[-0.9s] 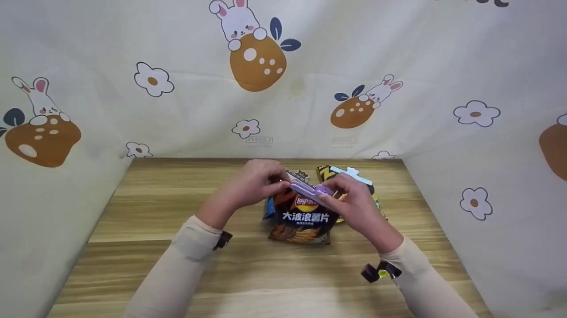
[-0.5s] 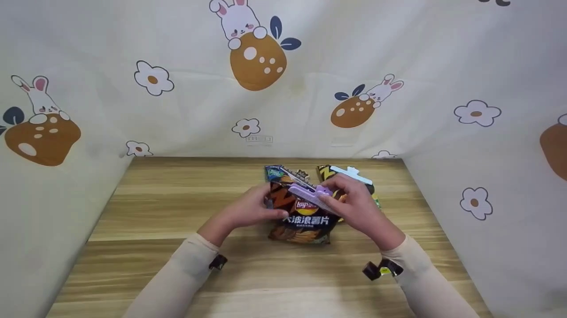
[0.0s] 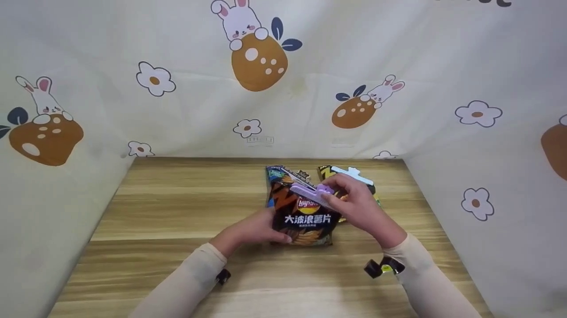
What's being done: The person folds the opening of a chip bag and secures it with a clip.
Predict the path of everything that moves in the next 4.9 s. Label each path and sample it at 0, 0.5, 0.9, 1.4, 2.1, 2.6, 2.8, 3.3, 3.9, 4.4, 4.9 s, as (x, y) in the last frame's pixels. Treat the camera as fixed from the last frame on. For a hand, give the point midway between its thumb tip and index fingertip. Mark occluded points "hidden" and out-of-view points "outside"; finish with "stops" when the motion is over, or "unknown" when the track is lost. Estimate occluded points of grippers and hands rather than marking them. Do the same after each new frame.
black and orange chip bag with purple clip: (304, 216) (306, 217) (305, 211) (295, 201) (275, 192) (256, 185) (248, 184) (233, 176) (226, 171) (220, 171) (222, 183)
left hand: (291, 225) (294, 224) (292, 226) (283, 221) (260, 211) (239, 200) (230, 199) (216, 192) (211, 187) (205, 184) (207, 193)
right hand: (317, 195) (317, 188) (317, 177) (305, 166) (284, 156) (270, 153) (262, 151) (246, 144) (244, 146) (238, 145) (239, 159)

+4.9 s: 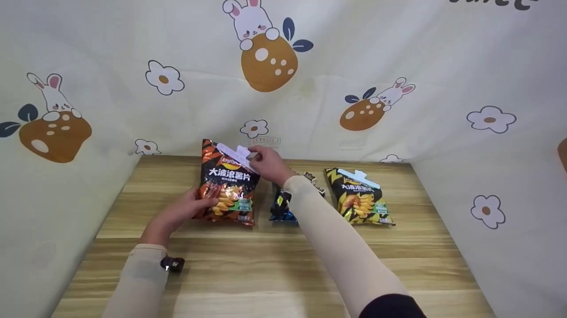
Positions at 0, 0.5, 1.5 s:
right hand: (246, 159) (243, 166) (242, 174)

